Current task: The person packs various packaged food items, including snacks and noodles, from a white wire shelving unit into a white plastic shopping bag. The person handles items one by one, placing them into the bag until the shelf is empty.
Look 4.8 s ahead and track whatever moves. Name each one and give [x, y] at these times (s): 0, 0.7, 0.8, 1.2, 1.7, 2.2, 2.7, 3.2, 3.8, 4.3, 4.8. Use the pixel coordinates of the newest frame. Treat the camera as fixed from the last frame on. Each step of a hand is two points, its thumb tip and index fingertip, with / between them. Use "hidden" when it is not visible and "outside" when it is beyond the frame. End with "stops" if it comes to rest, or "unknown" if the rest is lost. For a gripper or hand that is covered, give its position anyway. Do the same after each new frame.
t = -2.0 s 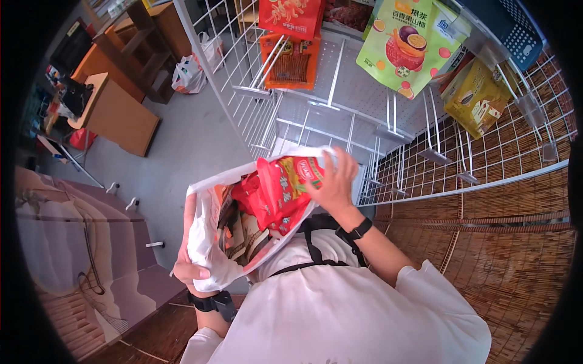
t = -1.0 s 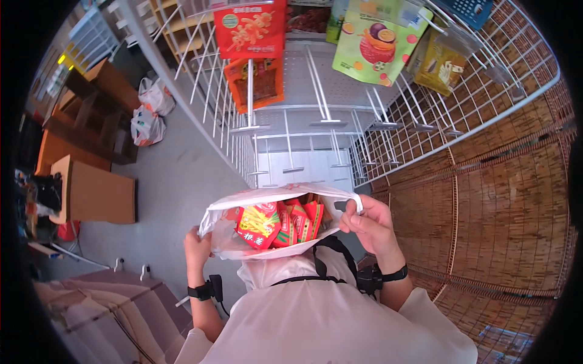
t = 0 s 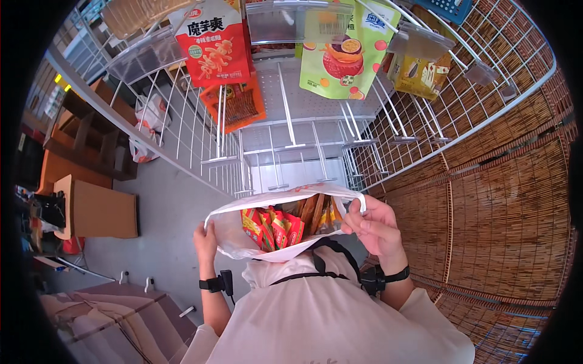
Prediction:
white plastic shopping bag: [281, 224] [341, 211] [352, 210] [369, 205] [375, 204] [368, 218] [346, 233] [314, 257] [304, 263] [253, 289] [246, 309]
bunch of small red and yellow snack packets: [271, 228] [333, 209] [339, 208] [359, 203] [365, 207] [353, 225] [334, 236] [298, 265] [282, 267] [220, 278] [215, 305]
bunch of orange snack packets: [234, 104] [234, 104] [234, 104] [234, 104] [231, 106] [249, 106] [258, 147] [246, 195] [231, 289] [247, 271] [251, 305]
left hand: [211, 222]/[211, 225] [252, 159]/[247, 151] [256, 138]/[257, 122] [249, 113]/[248, 101] [245, 112]/[241, 110] [264, 113]/[263, 115] [274, 166]/[273, 159] [263, 205]/[265, 197] [232, 295]/[233, 288] [247, 269]/[250, 265] [272, 302]/[274, 301]
right hand: [365, 223]/[355, 211] [408, 240]/[402, 225] [415, 241]/[410, 228] [432, 239]/[429, 231] [435, 227]/[428, 217] [432, 234]/[426, 227] [412, 238]/[403, 229] [386, 261]/[378, 251] [346, 263]/[341, 258] [321, 309]/[313, 299] [316, 309]/[306, 299]

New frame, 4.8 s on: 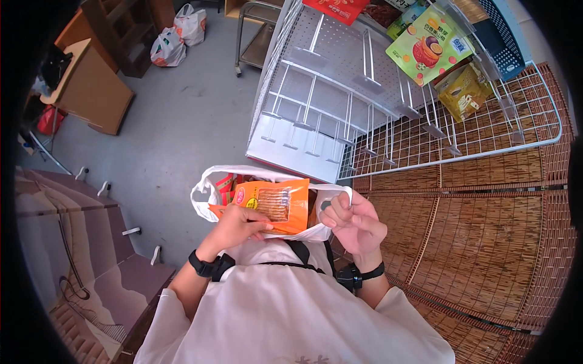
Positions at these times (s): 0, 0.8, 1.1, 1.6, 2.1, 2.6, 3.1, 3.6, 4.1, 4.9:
white plastic shopping bag: [266, 204] [266, 200] [276, 198] [282, 187] [273, 184] [338, 152] [375, 135] [366, 134] [363, 135] [356, 133]
bunch of small red and yellow snack packets: [228, 187] [224, 191] [232, 189] [250, 193] [244, 191] [318, 154] [363, 131] [346, 129] [343, 127] [335, 125]
bunch of orange snack packets: [269, 205] [282, 206] [286, 202] [297, 180] [312, 176] [439, 136] [487, 132] [470, 130] [461, 132] [455, 130]
left hand: [269, 225]/[270, 225] [277, 202]/[278, 188] [211, 191]/[208, 192] [219, 188]/[224, 195] [202, 188]/[211, 191] [250, 137]/[256, 140] [275, 102]/[278, 102] [281, 107]/[283, 113] [296, 107]/[296, 115] [290, 104]/[291, 108]
right hand: [357, 218]/[348, 205] [365, 255]/[358, 239] [374, 250]/[364, 234] [369, 204]/[365, 196] [368, 190]/[361, 179] [419, 183]/[412, 166] [442, 164]/[435, 147] [434, 155]/[428, 145] [423, 158]/[417, 149] [416, 155]/[412, 148]

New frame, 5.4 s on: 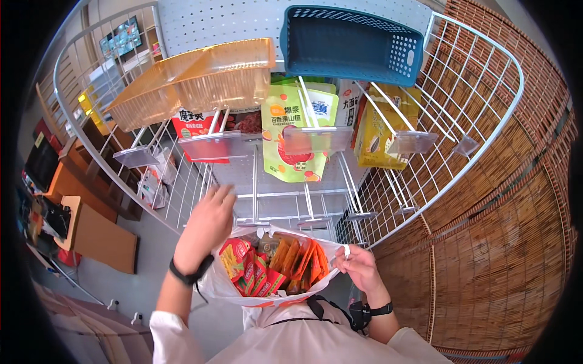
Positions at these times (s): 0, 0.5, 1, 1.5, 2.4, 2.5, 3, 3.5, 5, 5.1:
white plastic shopping bag: [269, 268] [269, 263] [273, 264] [266, 263] [266, 267] [269, 267] [308, 277] [281, 273] [280, 266] [278, 264]
bunch of small red and yellow snack packets: [249, 269] [257, 267] [261, 266] [257, 267] [258, 269] [259, 270] hidden hidden [247, 247] [246, 248]
bunch of red and green konjac snack pouches: [200, 135] [188, 133] [187, 140] [195, 171] [207, 184] [212, 194] [266, 263] [273, 261] [281, 260] [280, 258]
left hand: [229, 213]/[233, 198] [221, 135]/[221, 129] [216, 134]/[217, 131] [211, 179]/[210, 179] [180, 161]/[177, 170] [174, 170]/[174, 174] [219, 279]/[228, 265] [241, 256]/[248, 248] [243, 274]/[233, 264] [226, 266]/[208, 248]
right hand: [345, 263]/[338, 254] [342, 266]/[335, 258] [341, 267]/[333, 260] [331, 267]/[323, 260] [334, 269]/[326, 263] [332, 269]/[323, 262] [331, 268]/[322, 261] [335, 270]/[325, 264] [345, 268]/[342, 272] [344, 271]/[338, 274]

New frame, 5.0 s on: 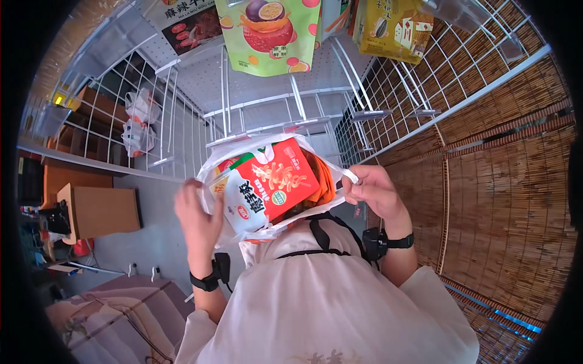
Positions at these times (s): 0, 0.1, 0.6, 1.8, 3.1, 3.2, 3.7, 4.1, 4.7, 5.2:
white plastic shopping bag: [269, 191] [265, 191] [263, 195] [263, 188] [264, 196] [266, 197] [289, 201] [270, 199] [270, 188] [273, 191]
bunch of small red and yellow snack packets: [224, 175] [220, 178] [226, 172] [235, 179] [234, 180] [237, 179] [236, 174] [235, 171] hidden hidden
bunch of orange snack packets: [322, 179] [319, 178] [324, 197] [298, 162] [297, 160] [303, 159] hidden hidden hidden hidden
bunch of red and green konjac snack pouches: [268, 184] [265, 184] [279, 186] [290, 202] [284, 208] [286, 206] [294, 209] [314, 209] [304, 208] [314, 194]
white beef jerky packets: [188, 23] [188, 23] [188, 23] [188, 23] [163, 55] [162, 84] [200, 190] [267, 197] [265, 172] [253, 176]
left hand: [229, 207]/[216, 197] [211, 200]/[185, 185] [272, 194]/[258, 161] [299, 205]/[287, 177] [146, 68]/[145, 72] [136, 98]/[139, 110] [175, 201]/[177, 196] [239, 189]/[237, 188] [254, 147]/[248, 145] [220, 172]/[212, 155]
right hand: [354, 189]/[349, 193] [352, 193]/[345, 196] [339, 204]/[339, 207] [330, 208]/[326, 207] [340, 203]/[335, 206] [340, 200]/[336, 203] [344, 199]/[339, 202] [342, 206]/[336, 208] [335, 211]/[332, 211] [351, 199]/[347, 201]

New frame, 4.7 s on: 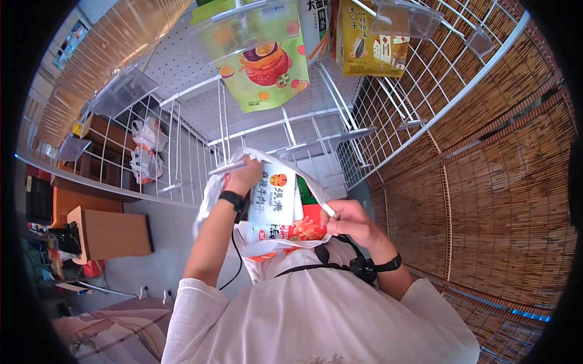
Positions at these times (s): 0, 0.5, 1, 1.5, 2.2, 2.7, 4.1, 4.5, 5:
white plastic shopping bag: [269, 207] [272, 210] [257, 211] [260, 211] [272, 214] [269, 215] [254, 246] [338, 205] [211, 207]
bunch of red and green konjac snack pouches: [301, 225] [309, 211] [306, 210] [309, 212] [311, 211] [314, 212] [311, 226] [316, 220] [324, 212]
white beef jerky packets: [269, 195] [255, 198] [249, 198] [262, 197] [272, 197] [262, 201] [237, 216] hidden hidden
bunch of green fruit snack pouches: [258, 55] [258, 55] [258, 55] [258, 55] [258, 55] [257, 54] [272, 118] [260, 209] [264, 232]
left hand: [256, 171]/[252, 170] [225, 196]/[217, 180] [190, 226]/[193, 219] [244, 219]/[234, 203] [275, 184]/[265, 158] [236, 33]/[222, 21] [223, 62]/[229, 61] [215, 158]/[223, 148] [240, 191]/[249, 186]
right hand: [330, 226]/[328, 226] [344, 214]/[341, 216] [331, 214]/[325, 215] [336, 214]/[327, 211] [345, 214]/[337, 213] [346, 214]/[338, 214] [338, 215]/[332, 216] [348, 207]/[341, 211] [348, 202]/[341, 207]

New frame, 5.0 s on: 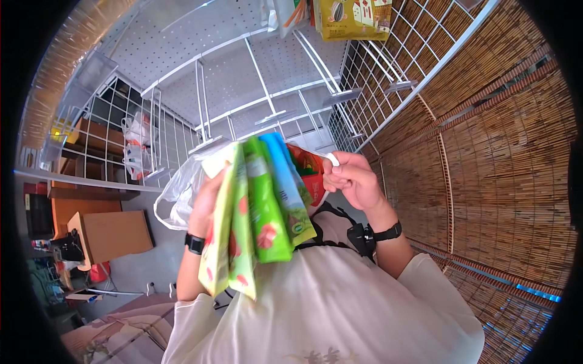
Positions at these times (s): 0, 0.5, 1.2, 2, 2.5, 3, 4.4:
white plastic shopping bag: [193, 187] [257, 190] [250, 196] [247, 191] [254, 184] [261, 191] [237, 221]
bunch of red and green konjac snack pouches: [312, 182] [311, 182] hidden hidden hidden [308, 195] hidden
white beef jerky packets: hidden hidden hidden [231, 155] [248, 153] [253, 158] [238, 200]
bunch of green fruit snack pouches: [253, 209] [254, 176] [252, 181] [242, 190] [243, 189] [248, 205] [248, 231]
left hand: [225, 169]/[235, 163] [221, 187]/[226, 182] [249, 223]/[243, 220] [187, 225]/[187, 210] [201, 209]/[199, 202] [201, 220]/[205, 208] [259, 254]/[251, 245]
right hand: [337, 170]/[330, 175] [337, 187]/[330, 190] [282, 192]/[295, 183] [276, 204]/[286, 198] [264, 216]/[278, 208] [335, 199]/[327, 197] [337, 44]/[328, 32]

